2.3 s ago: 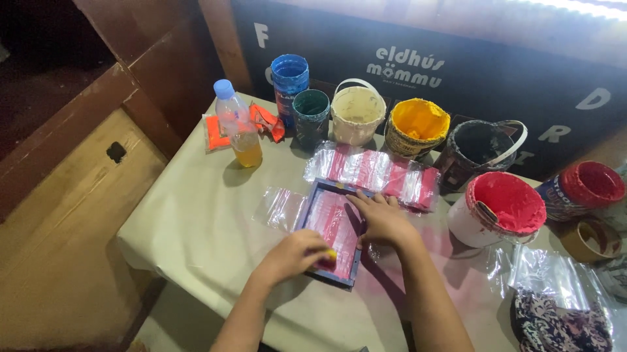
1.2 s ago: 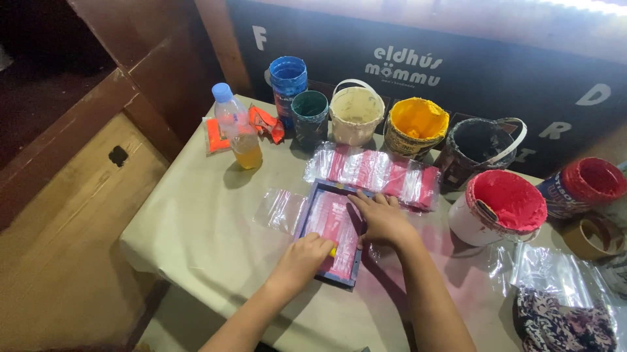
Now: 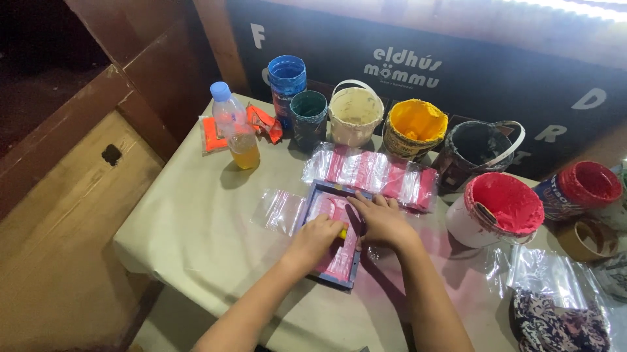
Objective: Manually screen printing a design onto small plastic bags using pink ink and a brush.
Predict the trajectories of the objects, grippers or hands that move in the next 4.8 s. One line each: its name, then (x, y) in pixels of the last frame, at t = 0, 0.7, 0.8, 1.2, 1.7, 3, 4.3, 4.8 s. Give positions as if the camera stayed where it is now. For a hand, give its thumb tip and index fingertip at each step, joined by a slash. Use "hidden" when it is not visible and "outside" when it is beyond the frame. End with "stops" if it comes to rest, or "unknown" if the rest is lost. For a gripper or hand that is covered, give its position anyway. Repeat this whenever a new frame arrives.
small yellow squeegee: (341, 235) (333, 223) (334, 205) (335, 206) (328, 250) (336, 234) (352, 214) (347, 263)
left hand: (330, 238)/(336, 234) (324, 223)/(326, 224) (327, 205)/(330, 204) (329, 205)/(333, 206) (320, 248)/(323, 250) (327, 234)/(329, 234) (343, 214)/(346, 213) (336, 263)/(342, 257)
right hand: (357, 251)/(351, 199) (358, 254)/(351, 200) (356, 254)/(350, 200) (356, 251)/(350, 200) (357, 252)/(351, 201) (361, 251)/(352, 190) (361, 255)/(357, 186) (362, 246)/(349, 185)

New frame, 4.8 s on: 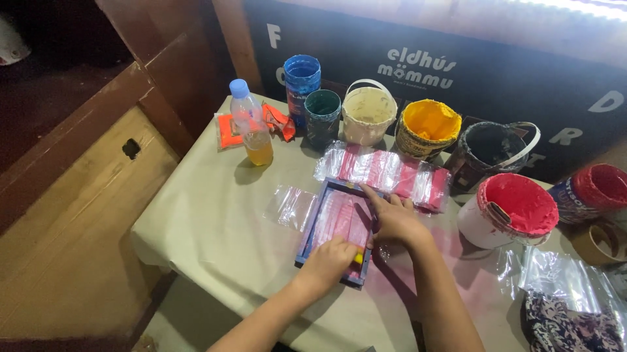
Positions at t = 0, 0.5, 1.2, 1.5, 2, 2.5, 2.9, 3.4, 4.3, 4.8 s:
small yellow squeegee: (357, 259) (349, 251) (352, 206) (348, 222) (337, 259) (341, 205) (335, 209) (331, 234) (321, 253) (345, 208)
left hand: (346, 259)/(352, 254) (336, 254)/(336, 250) (349, 204)/(348, 205) (342, 222)/(343, 223) (330, 261)/(332, 259) (335, 204)/(338, 204) (329, 209)/(333, 209) (326, 234)/(330, 236) (318, 256)/(307, 255) (339, 208)/(341, 207)
right hand: (372, 243)/(361, 183) (369, 248)/(363, 188) (368, 249)/(365, 194) stops

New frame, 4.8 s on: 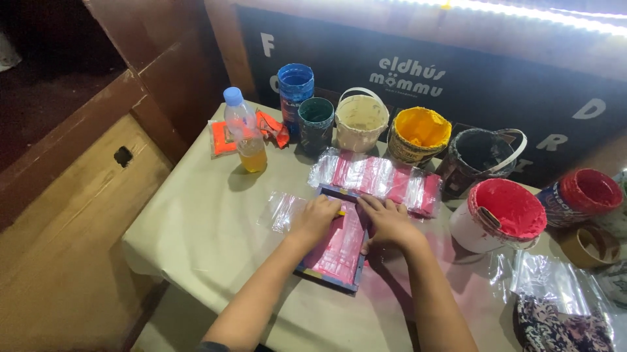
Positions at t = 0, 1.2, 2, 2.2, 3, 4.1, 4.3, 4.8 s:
small yellow squeegee: (340, 214) (341, 232) (340, 257) (336, 273) (360, 210) (355, 252) (353, 258) (348, 280)
left hand: (334, 214)/(336, 214) (335, 235)/(336, 233) (333, 255)/(336, 258) (322, 276)/(329, 273) (353, 209)/(354, 209) (350, 251)/(349, 247) (348, 259)/(347, 255) (343, 277)/(335, 277)

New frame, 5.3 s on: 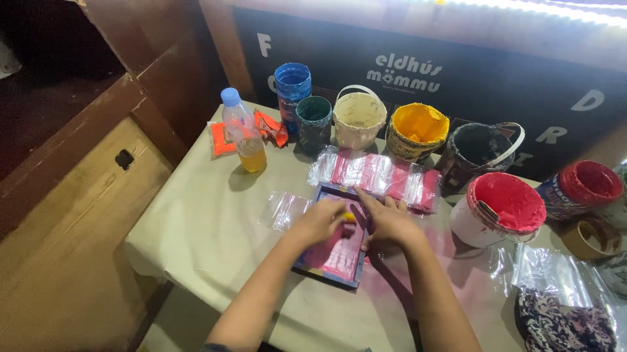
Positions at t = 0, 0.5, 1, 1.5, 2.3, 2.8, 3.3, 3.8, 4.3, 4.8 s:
small yellow squeegee: (348, 218) (348, 229) (337, 272) (335, 215) (328, 260) (328, 218) (329, 203) (320, 234) (315, 262) (316, 256)
left hand: (345, 218)/(343, 215) (346, 231)/(349, 226) (320, 271)/(325, 274) (330, 215)/(333, 213) (320, 263)/(321, 263) (327, 215)/(324, 217) (322, 201)/(321, 202) (313, 233)/(314, 235) (288, 262)/(305, 265) (314, 258)/(308, 260)

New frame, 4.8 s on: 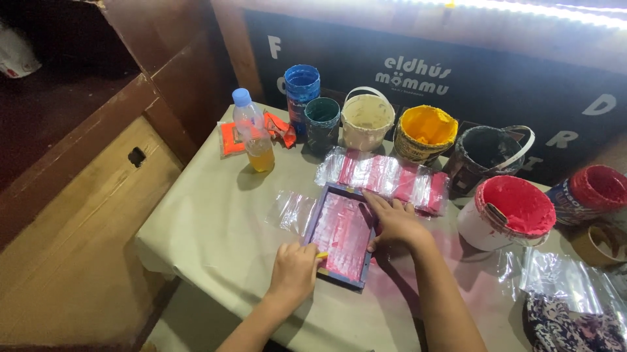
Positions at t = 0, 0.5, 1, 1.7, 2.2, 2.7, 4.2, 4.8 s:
small yellow squeegee: (321, 255) (332, 257) (332, 255) (342, 205) (334, 253) (333, 224) (329, 262) (348, 196)
left hand: (319, 257)/(314, 259) (332, 259)/(327, 260) (333, 256)/(327, 255) (338, 206)/(338, 205) (327, 250)/(329, 253) (324, 225)/(326, 228) (321, 263)/(321, 266) (341, 198)/(343, 200)

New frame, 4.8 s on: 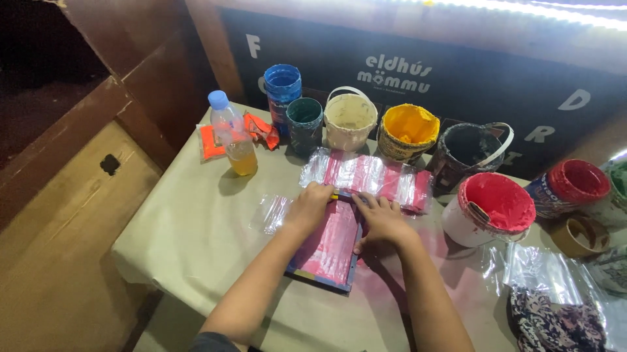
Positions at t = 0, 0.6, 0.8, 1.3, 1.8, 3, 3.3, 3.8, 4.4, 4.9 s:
small yellow squeegee: (333, 198) (330, 240) (327, 263) (326, 245) (343, 208) (333, 203) (330, 223) (322, 271) (348, 206) (341, 263)
left hand: (326, 200)/(328, 201) (321, 241)/(324, 243) (316, 265)/(320, 264) (316, 244)/(322, 245) (339, 207)/(341, 206) (331, 201)/(333, 201) (327, 222)/(324, 224) (308, 274)/(311, 272) (344, 207)/(343, 207) (332, 263)/(333, 263)

